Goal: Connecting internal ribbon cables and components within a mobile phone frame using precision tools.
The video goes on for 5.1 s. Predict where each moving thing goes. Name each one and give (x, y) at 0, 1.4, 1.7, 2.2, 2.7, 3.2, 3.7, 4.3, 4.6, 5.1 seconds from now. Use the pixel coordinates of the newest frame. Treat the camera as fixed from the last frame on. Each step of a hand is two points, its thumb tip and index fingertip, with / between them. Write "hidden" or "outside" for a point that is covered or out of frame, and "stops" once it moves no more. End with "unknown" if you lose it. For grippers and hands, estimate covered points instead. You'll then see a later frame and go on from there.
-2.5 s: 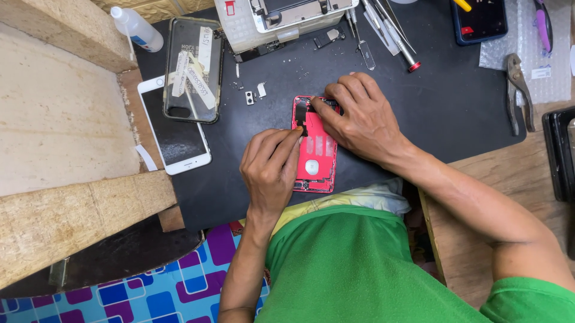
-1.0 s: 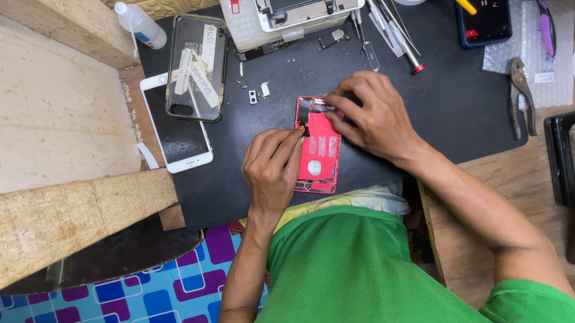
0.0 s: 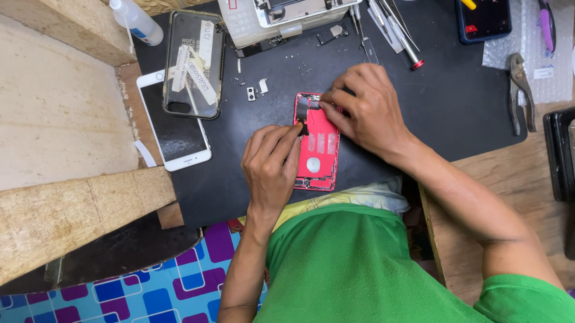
right hand: (323, 99)/(327, 99) (310, 96)/(325, 95) (301, 96)/(311, 93) (305, 94)/(310, 93) (306, 99)/(313, 89) (339, 110)/(343, 97) (340, 100)/(343, 99) (337, 167)/(344, 147) (332, 191)/(335, 190) (341, 187)/(343, 184)

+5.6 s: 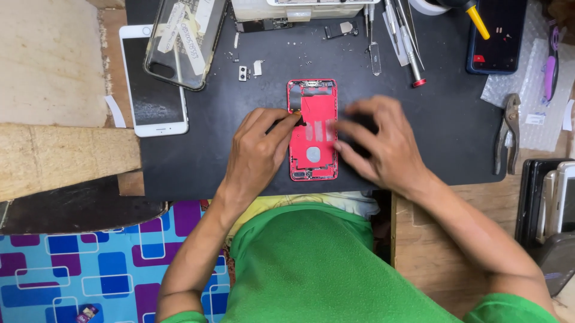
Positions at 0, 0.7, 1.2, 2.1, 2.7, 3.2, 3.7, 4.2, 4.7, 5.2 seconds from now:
silver screwdriver with red cap: (411, 59) (411, 59) (411, 59) (411, 59) (411, 59) (415, 54) (449, 70) (444, 86) (358, 116) (346, 117)
left hand: (290, 124)/(298, 118) (291, 120)/(299, 113) (292, 120)/(299, 114) (318, 151)/(300, 96) (332, 131)/(313, 79) (330, 133)/(313, 80) (327, 131)/(312, 84) (321, 132)/(313, 83) (318, 133)/(319, 80) (317, 131)/(320, 79)
right hand: (337, 142)/(337, 125) (322, 115)/(323, 87) (323, 115)/(323, 86) (324, 117)/(323, 86) (328, 114)/(330, 85) (417, 66)/(425, 60) (467, 74)/(474, 65) (428, 96)/(428, 94) (338, 113)/(345, 107) (332, 113)/(338, 107)

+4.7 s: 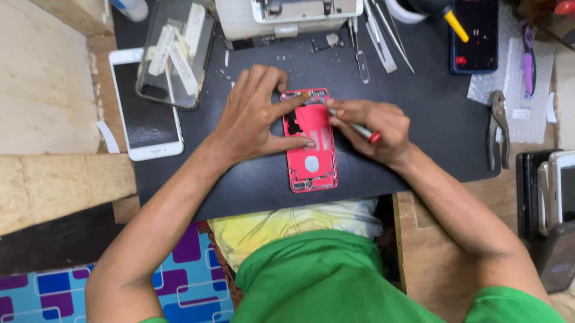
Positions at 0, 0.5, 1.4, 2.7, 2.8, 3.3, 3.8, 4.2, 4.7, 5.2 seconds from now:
silver screwdriver with red cap: (353, 125) (341, 127) (340, 126) (332, 35) (331, 35) (329, 38) (331, 36) (332, 37) stops
right hand: (333, 124)/(339, 117) (327, 124)/(332, 118) (326, 124)/(330, 117) (320, 45)/(349, 12) (320, 46)/(348, 12) (318, 49)/(346, 14) (321, 46)/(348, 13) (321, 46)/(352, 12) (315, 54)/(344, 20) (318, 51)/(347, 19)

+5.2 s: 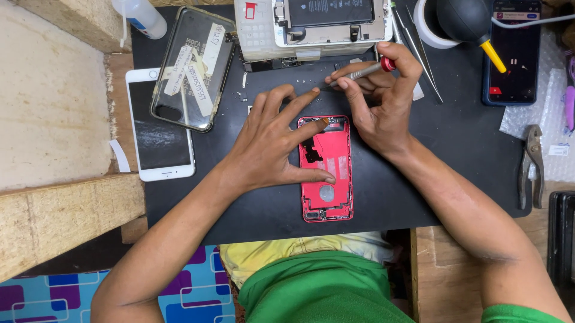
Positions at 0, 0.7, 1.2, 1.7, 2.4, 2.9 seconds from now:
silver screwdriver with red cap: (358, 74) (361, 70) (370, 65) (380, 65) (379, 68) (378, 71)
right hand: (343, 82)/(378, 54) (345, 76)/(384, 48) (355, 66)/(399, 37) (366, 63)/(414, 31) stops

